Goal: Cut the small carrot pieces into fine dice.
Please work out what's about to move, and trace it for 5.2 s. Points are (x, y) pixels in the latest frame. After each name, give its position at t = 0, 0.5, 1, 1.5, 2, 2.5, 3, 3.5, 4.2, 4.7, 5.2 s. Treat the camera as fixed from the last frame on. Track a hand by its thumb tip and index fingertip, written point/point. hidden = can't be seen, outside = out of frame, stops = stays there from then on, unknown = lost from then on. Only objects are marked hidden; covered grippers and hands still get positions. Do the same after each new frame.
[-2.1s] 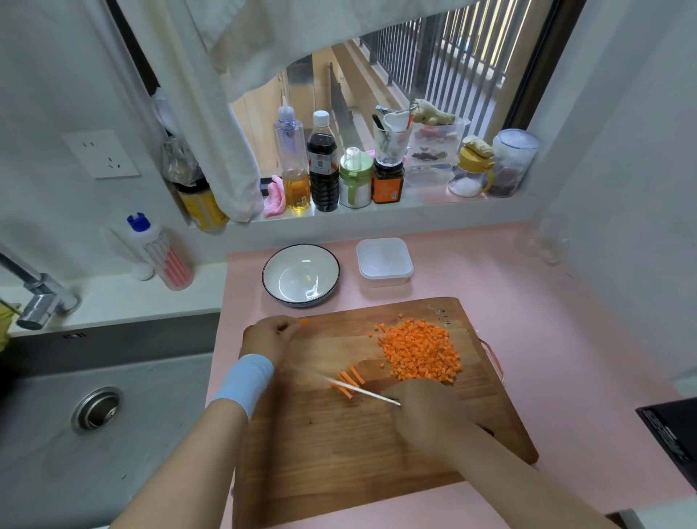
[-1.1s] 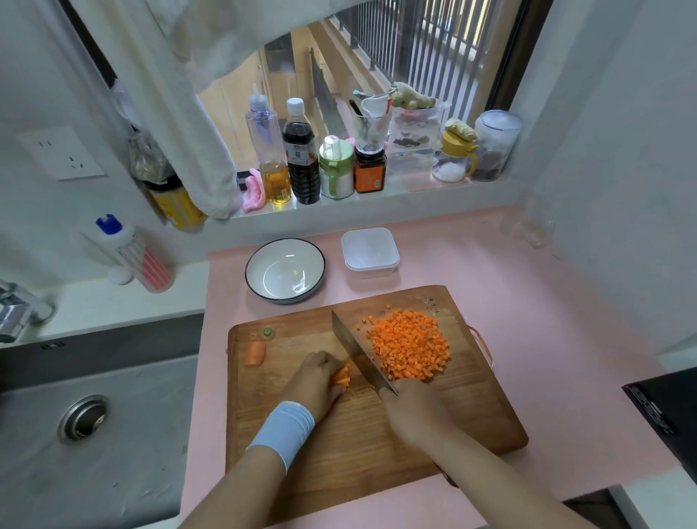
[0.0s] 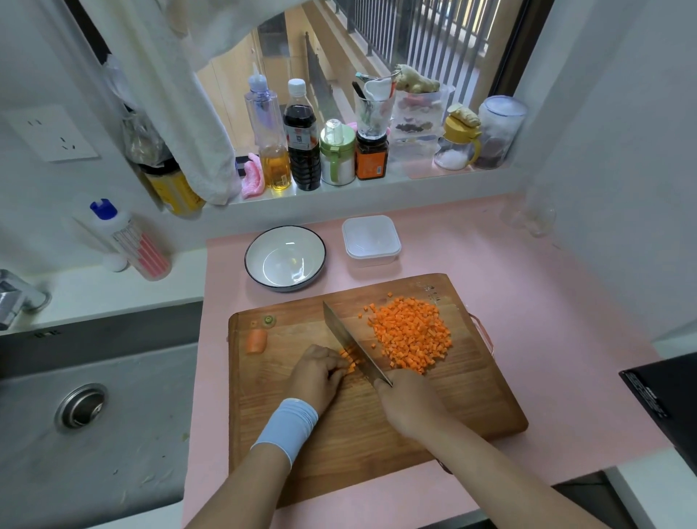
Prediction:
steel cleaver with dark handle: (360, 351) (358, 350) (355, 363) (351, 369) (351, 354) (350, 373) (345, 359) (350, 369) (345, 359) (344, 359) (349, 368)
left hand: (344, 370)/(350, 365) (350, 378)/(347, 364) (345, 379)/(347, 378) (345, 380)/(343, 383) (345, 378)/(347, 375) (344, 379)/(344, 378) (340, 380)/(346, 375) (342, 380)/(345, 377) (337, 369)/(340, 367) (337, 381)/(339, 384) (336, 379)/(336, 385)
right hand: (378, 377)/(384, 403) (377, 377)/(378, 401) (377, 385)/(369, 387) (380, 398)/(373, 396) (377, 392)/(373, 405) (385, 406)/(376, 402) (378, 394)/(374, 400) (378, 398)/(380, 403) (371, 394)/(372, 405) (373, 396)/(373, 408) (376, 402)/(381, 411)

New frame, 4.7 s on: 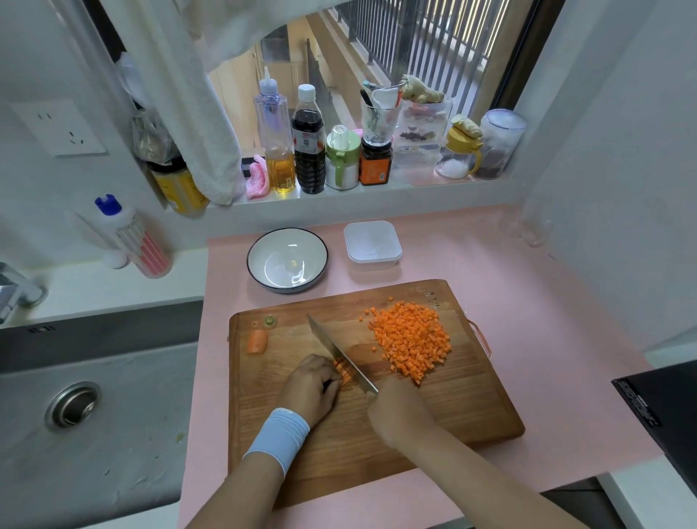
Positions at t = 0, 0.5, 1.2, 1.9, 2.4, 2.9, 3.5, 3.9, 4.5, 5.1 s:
steel cleaver with dark handle: (346, 361) (351, 370) (344, 362) (341, 362) (342, 364) (348, 376) (338, 363) (338, 365) (342, 375) (363, 344)
left hand: (338, 383)/(340, 385) (337, 381)/(337, 387) (337, 384)/(336, 388) (339, 383)/(341, 383) (336, 386)/(339, 387) (335, 388)/(338, 388) (335, 391)/(337, 388) (334, 399)/(337, 398) (335, 398)/(336, 396) (328, 355)/(330, 352)
right hand: (375, 398)/(374, 409) (378, 404)/(382, 413) (367, 390)/(372, 406) (367, 397)/(369, 408) (366, 395)/(367, 405) (374, 403)/(379, 416) (362, 392)/(366, 403) (363, 393)/(367, 404) (366, 405)/(371, 421) (387, 371)/(393, 391)

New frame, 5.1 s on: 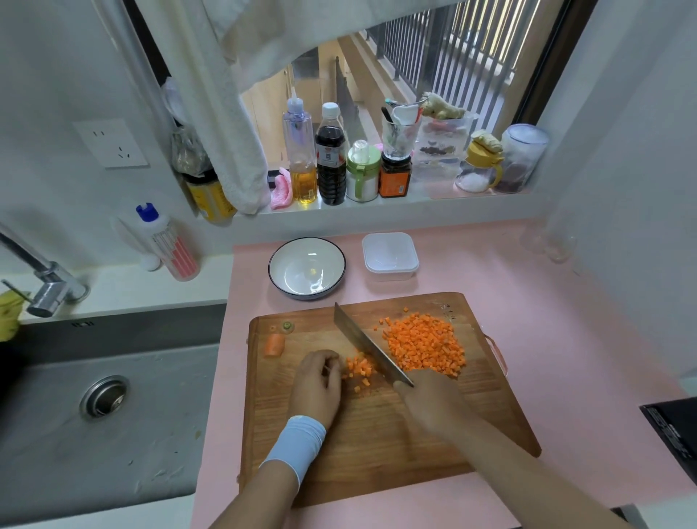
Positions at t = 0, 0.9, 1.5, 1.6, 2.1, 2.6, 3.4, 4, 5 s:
steel cleaver with dark handle: (375, 352) (408, 364) (396, 377) (391, 376) (359, 384) (391, 353) (379, 354) (366, 371) (362, 361)
bunch of thin carrot sticks: (359, 369) (370, 380) hidden hidden hidden hidden hidden hidden hidden
short carrot chunk: (274, 345) (274, 345) (274, 345) (274, 345) (289, 348) (303, 350) (349, 375) (357, 378) (356, 377)
left hand: (340, 362)/(342, 359) (368, 351)/(383, 352) (355, 352)/(375, 344) (337, 345)/(357, 344) (283, 348)/(292, 328) (303, 352)/(301, 337) (344, 377)/(348, 366) (352, 383)/(355, 381) (350, 384)/(353, 384)
right hand: (397, 381)/(402, 401) (445, 373)/(424, 364) (445, 386)/(423, 377) (442, 387)/(422, 382) (373, 400)/(375, 413) (405, 375)/(399, 391) (399, 376)/(403, 400) (390, 391)/(379, 394) (390, 395)/(383, 402)

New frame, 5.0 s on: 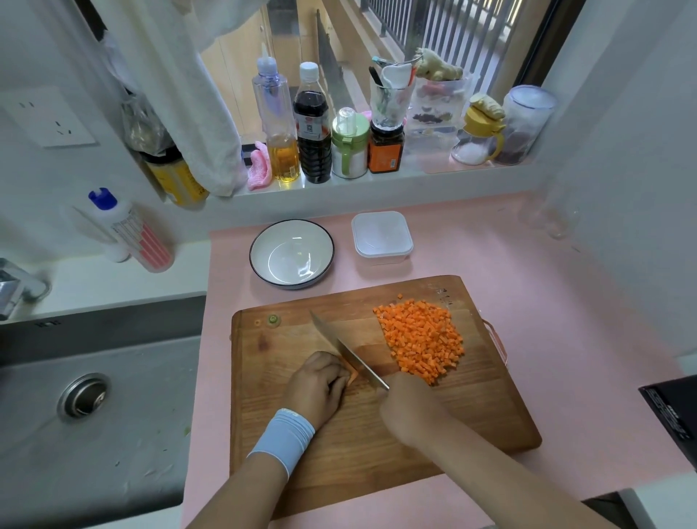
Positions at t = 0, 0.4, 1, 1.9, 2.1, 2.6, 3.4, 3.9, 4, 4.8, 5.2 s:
steel cleaver with dark handle: (355, 358) (356, 367) (360, 370) (353, 375) (354, 374) (347, 361) (350, 365) (341, 357) stops
right hand: (386, 394)/(379, 400) (384, 397)/(372, 397) (391, 406)/(395, 420) (383, 403)/(378, 406) (384, 407)/(382, 415) (377, 398)/(372, 407) (373, 395)/(375, 410) (366, 386)/(367, 400) (365, 385)/(366, 399) (369, 395)/(369, 407) (368, 394)/(364, 405)

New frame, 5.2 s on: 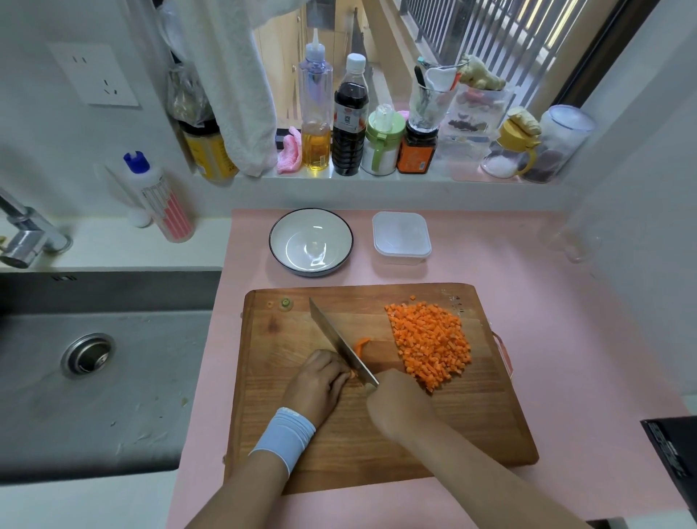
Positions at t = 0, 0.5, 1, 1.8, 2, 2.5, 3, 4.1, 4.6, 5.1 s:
steel cleaver with dark handle: (347, 350) (352, 362) (345, 358) (375, 356) (369, 374) (371, 380) (398, 339) (420, 309) (385, 331) (376, 341)
short carrot chunk: (353, 373) (350, 376) (348, 373) (351, 366) (373, 356) (358, 355) (376, 388) (376, 388) (363, 389) (353, 405)
left hand: (347, 371)/(347, 373) (347, 371)/(346, 373) (346, 370)/(346, 373) (292, 324)/(296, 329) (313, 303)/(318, 304) (342, 351)/(336, 355) (331, 343)/(330, 344) (377, 336)/(380, 332) (334, 361)/(352, 357) (337, 364)/(339, 365)
right hand: (374, 387)/(368, 397) (375, 394)/(377, 408) (374, 393)/(374, 399) (405, 374)/(395, 375) (416, 398)/(401, 393) (425, 394)/(391, 374) (426, 368)/(427, 390) (440, 344)/(437, 366) (406, 361)/(396, 371) (398, 369)/(392, 376)

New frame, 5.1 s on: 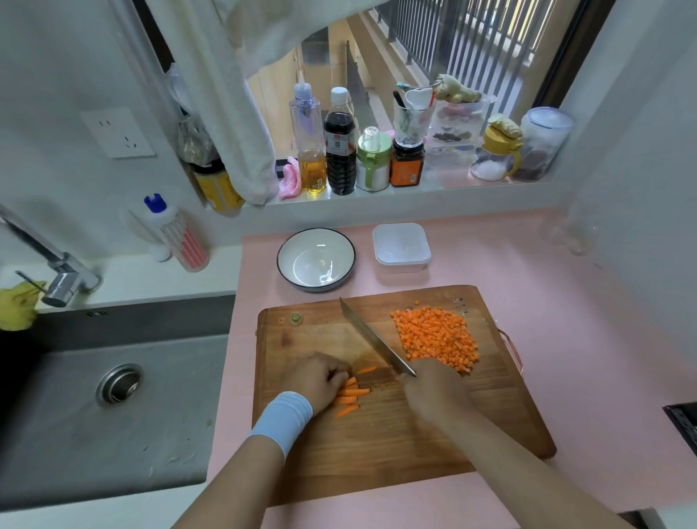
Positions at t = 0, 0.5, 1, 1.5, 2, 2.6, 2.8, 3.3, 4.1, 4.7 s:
steel cleaver with dark handle: (381, 346) (379, 348) (373, 359) (385, 350) (385, 376) (384, 385) (382, 386) (373, 389) (367, 394) (360, 363)
short carrot chunk: (350, 393) (347, 393) (346, 401) (357, 395) (363, 405) (353, 427) (355, 421) (357, 418) (347, 409) (341, 396)
left hand: (347, 372)/(349, 372) (337, 365)/(342, 374) (354, 410)/(350, 380) (340, 372)/(359, 359) (369, 406)/(362, 362) (365, 417)/(356, 387) (364, 409)/(359, 378) (360, 407)/(360, 402) stops
right hand: (404, 370)/(400, 379) (407, 376)/(401, 382) (395, 387)/(389, 398) (408, 378)/(412, 397) (404, 408)/(407, 428) (400, 419)/(403, 436) (400, 418)/(402, 437) (394, 420)/(397, 439) (389, 428)/(384, 437) (375, 400)/(375, 419)

